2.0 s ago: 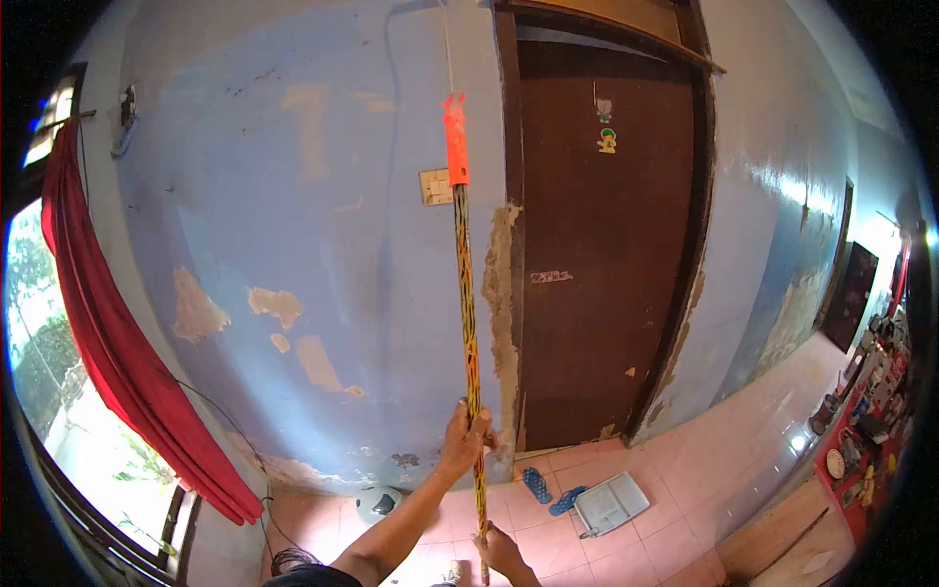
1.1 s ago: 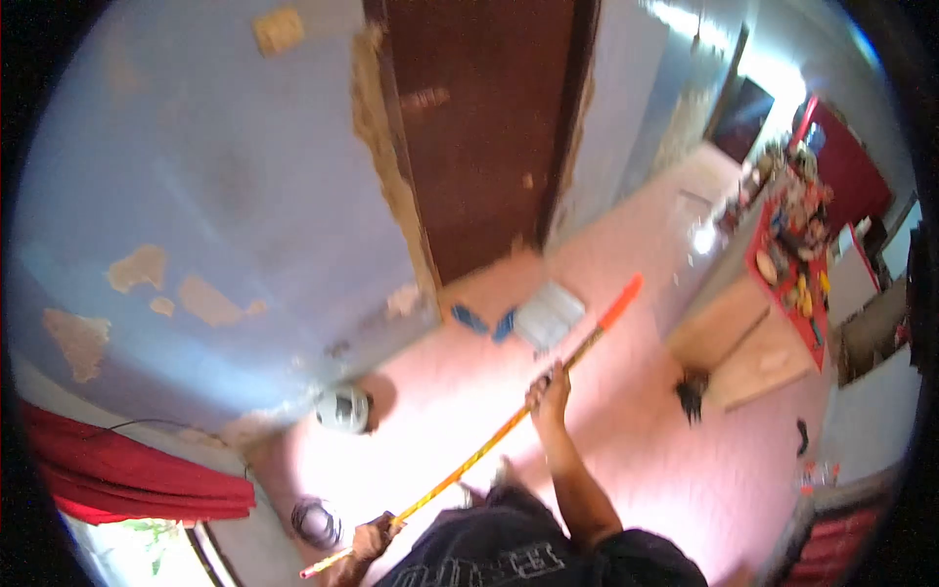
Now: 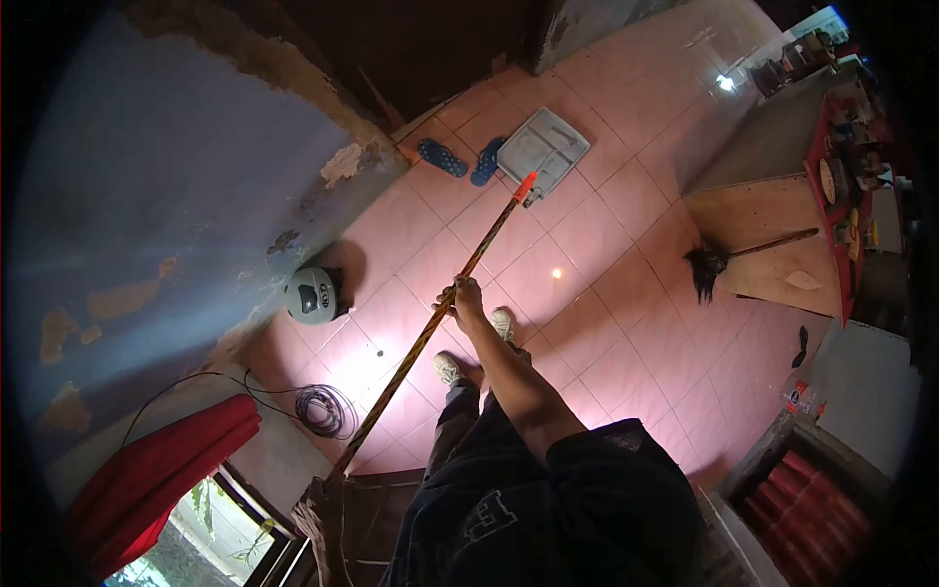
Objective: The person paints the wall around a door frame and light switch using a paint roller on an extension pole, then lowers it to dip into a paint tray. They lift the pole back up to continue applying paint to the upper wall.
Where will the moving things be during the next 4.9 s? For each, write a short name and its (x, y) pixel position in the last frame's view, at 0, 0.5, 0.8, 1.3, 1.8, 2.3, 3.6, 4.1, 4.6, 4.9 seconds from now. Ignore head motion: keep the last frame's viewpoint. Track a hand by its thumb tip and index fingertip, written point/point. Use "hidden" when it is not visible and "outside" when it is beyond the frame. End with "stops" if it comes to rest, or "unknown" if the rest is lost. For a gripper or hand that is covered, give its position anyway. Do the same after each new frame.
paint roller on yellow-black striped extension pole: (442, 314) (440, 323) (428, 336) (414, 363) (403, 377) (410, 358) hidden hidden hidden hidden
left hand: (320, 503)/(309, 515) (333, 508)/(324, 523) (335, 511)/(328, 525) (316, 548)/(316, 549) (315, 555)/(314, 557) (306, 534)/(303, 534) unknown
right hand: (456, 276)/(453, 279) (445, 299)/(443, 302) (443, 295)/(440, 297) (425, 328)/(422, 332) (414, 338)/(411, 343) (417, 323)/(413, 332) (840, 162)/(836, 125) (806, 145)/(805, 121) (850, 141)/(846, 121) (863, 131)/(860, 112)

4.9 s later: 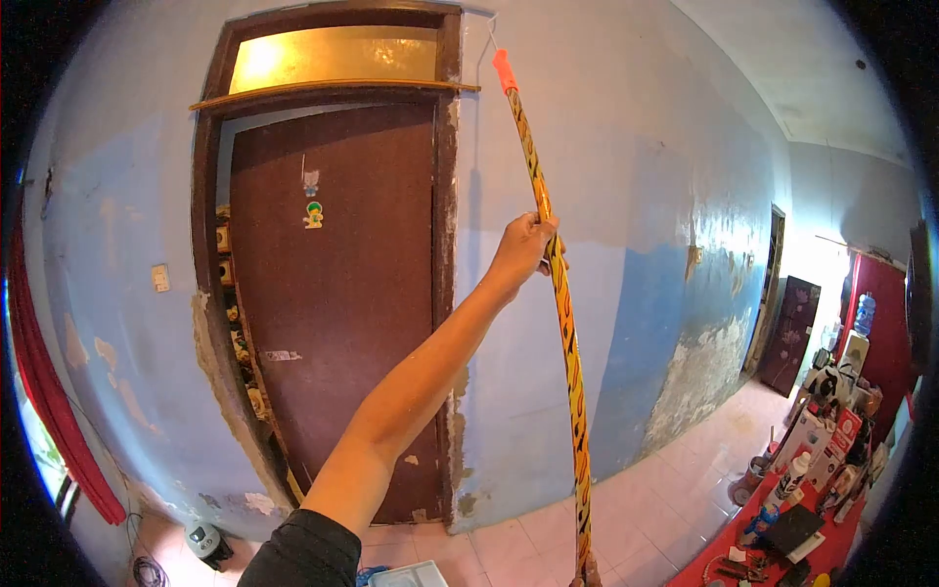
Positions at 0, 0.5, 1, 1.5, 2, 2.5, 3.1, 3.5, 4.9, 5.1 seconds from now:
paint roller on yellow-black striped extension pole: (555, 249) (566, 203) (568, 161) (552, 199) (562, 183) (554, 169) (567, 227) (575, 157) (490, 254) (489, 255)
left hand: (557, 217)/(556, 231) (570, 218)/(573, 231) (570, 240)/(576, 248) (566, 297)/(570, 297) (580, 336)/(579, 319) (587, 327)/(578, 309) (596, 439)/(589, 416) (611, 303)/(600, 288) (511, 362)/(516, 349) (508, 360)/(510, 349)
right hand: (581, 577)/(591, 553) (609, 503)/(624, 472) (624, 426)/(635, 393) (591, 482)/(598, 453) (606, 449)/(616, 422) (593, 416)/(603, 383) (593, 497)/(602, 475) (615, 378)/(624, 351) (525, 550)/(534, 530) (521, 547)/(531, 526)

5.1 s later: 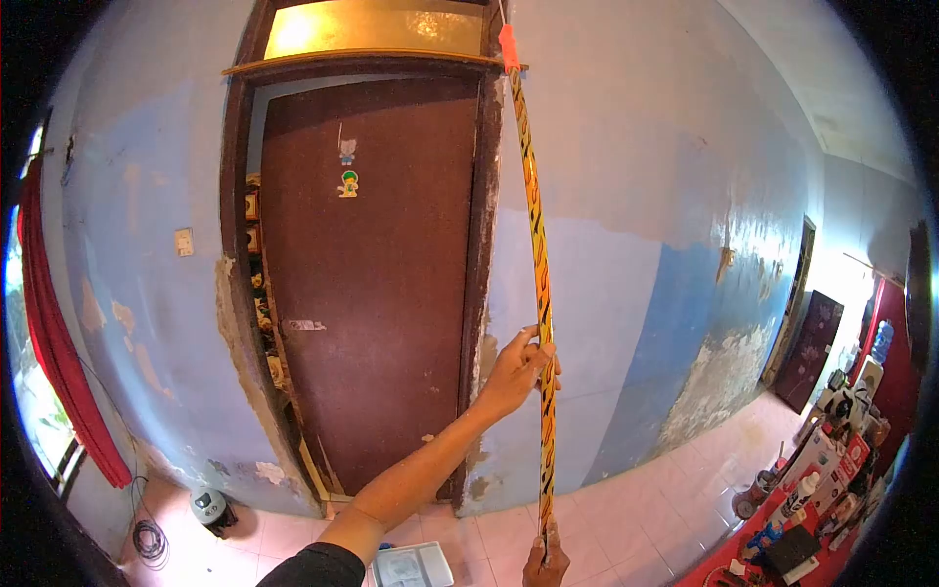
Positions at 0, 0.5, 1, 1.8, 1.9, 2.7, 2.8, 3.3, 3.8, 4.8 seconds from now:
paint roller on yellow-black striped extension pole: (537, 235) (550, 183) (547, 208) (570, 90) (559, 122) (569, 137) (566, 131) (525, 229) (549, 140) (499, 132)
left hand: (552, 346)/(552, 334) (570, 322)/(566, 311) (570, 360)/(565, 346) (563, 354)/(565, 341) (554, 350)/(561, 341) (534, 344)/(555, 341) (530, 346)/(550, 343) (526, 362)/(548, 364) (523, 360)/(545, 361) (465, 385)/(496, 386)
right hand: (539, 539)/(551, 519) (566, 462)/(577, 431) (561, 504)/(574, 477) (610, 309)/(619, 268) (595, 364)/(610, 320) (602, 383)/(618, 339) (598, 374)/(613, 329) (541, 532)/(554, 508) (579, 383)/(591, 338) (529, 394)/(546, 344)

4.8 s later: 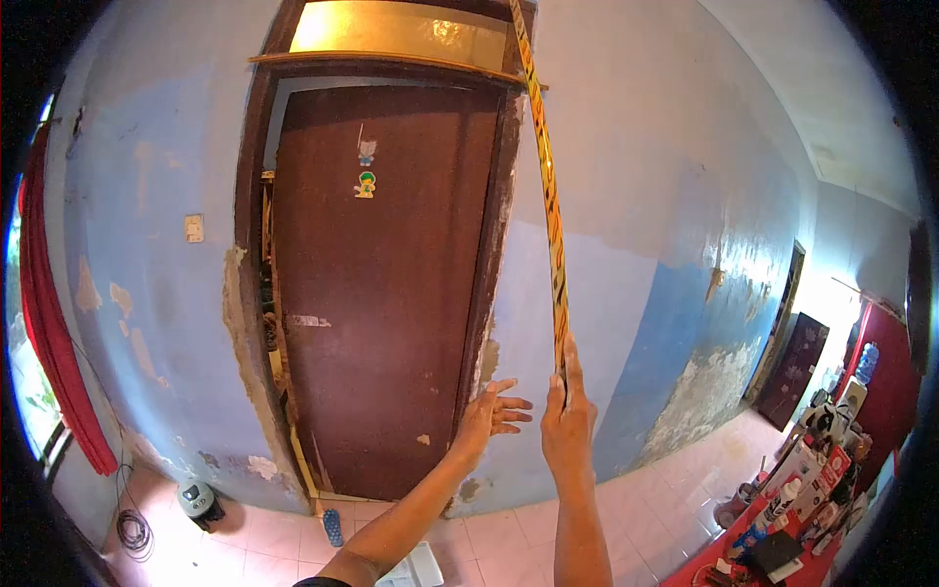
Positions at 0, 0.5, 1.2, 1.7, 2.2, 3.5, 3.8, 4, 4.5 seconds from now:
paint roller on yellow-black striped extension pole: (546, 158) (500, 230) (498, 240) (515, 177) (498, 229) (471, 245) (476, 165) (470, 163) (451, 223)
left hand: (493, 382)/(516, 385) (489, 411)/(508, 414) (502, 440)/(513, 433) (526, 354)/(531, 368) (509, 470)/(506, 462) (477, 493)/(475, 489) (487, 343)/(491, 354) (479, 355)/(481, 366) (451, 476)/(450, 478)
right hand: (558, 388)/(574, 346) (494, 534)/(509, 508) (492, 540)/(506, 513) (522, 431)/(539, 390) (504, 519)/(520, 489) (473, 544)/(488, 515) (479, 433)/(495, 390) (471, 436)/(490, 393) (445, 532)/(462, 501)

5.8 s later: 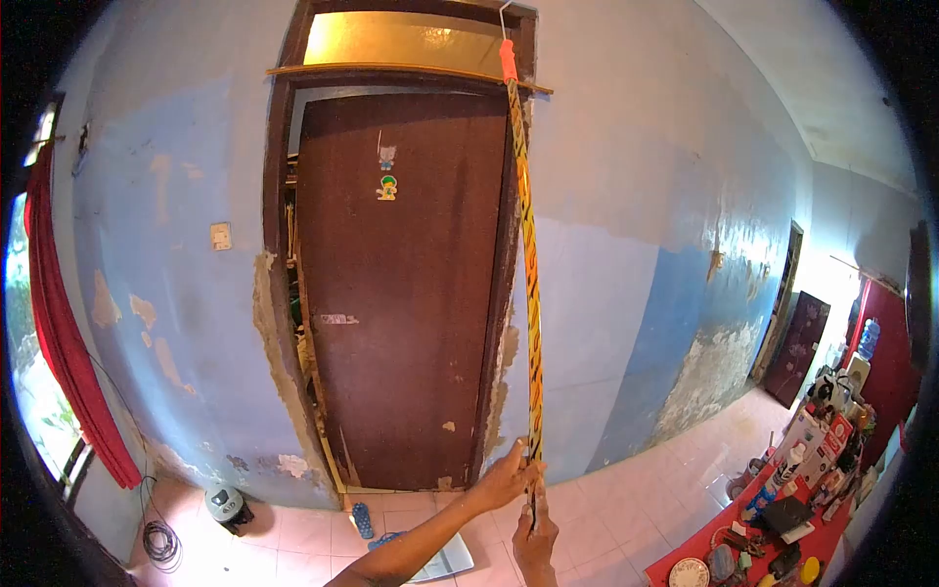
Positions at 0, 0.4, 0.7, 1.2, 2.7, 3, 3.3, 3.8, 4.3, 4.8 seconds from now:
paint roller on yellow-black striped extension pole: (528, 235) (561, 151) (573, 176) (573, 245) (432, 317) (378, 527) outside outside outside (300, 554)
left hand: (542, 466)/(532, 445) (548, 389)/(541, 368) (556, 368)/(550, 353) (591, 400)/(582, 378) (421, 563)/(418, 568) outside unknown
right hand: (529, 507)/(544, 480) (573, 346)/(585, 309) (587, 377)/(600, 342) (582, 496)/(595, 469) (438, 433)/(428, 414) (357, 531)/(356, 534) outside outside outside (356, 556)/(353, 562)

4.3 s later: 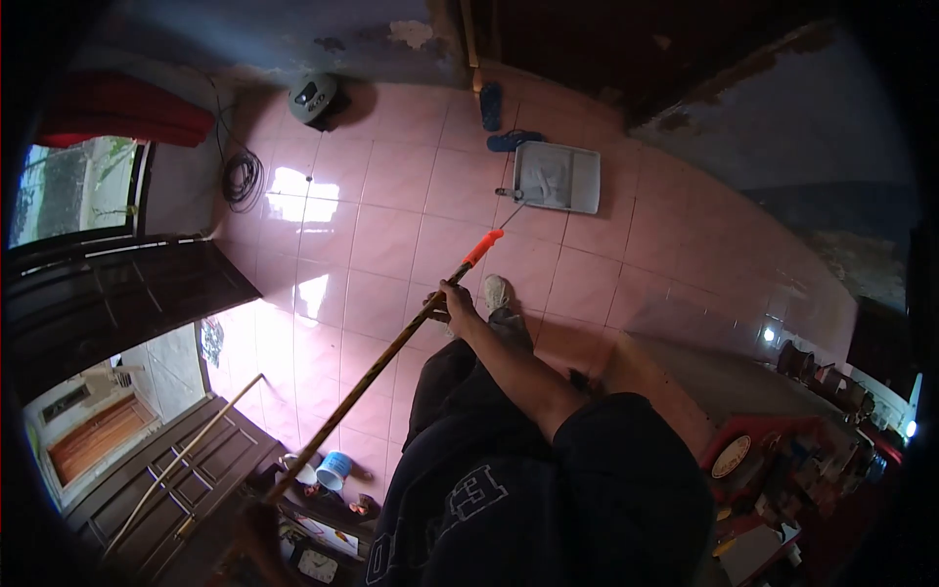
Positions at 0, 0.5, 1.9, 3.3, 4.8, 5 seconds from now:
paint roller on yellow-black striped extension pole: (418, 320) (388, 219) (378, 109) (344, 103) hidden hidden
left hand: (264, 504)/(258, 514) (99, 366)/(81, 357) (119, 143)/(104, 130) (83, 123)/(76, 130) unknown
right hand: (441, 279)/(437, 290) (477, 188)/(469, 196) (473, 134)/(466, 139) (422, 123)/(411, 131) unknown

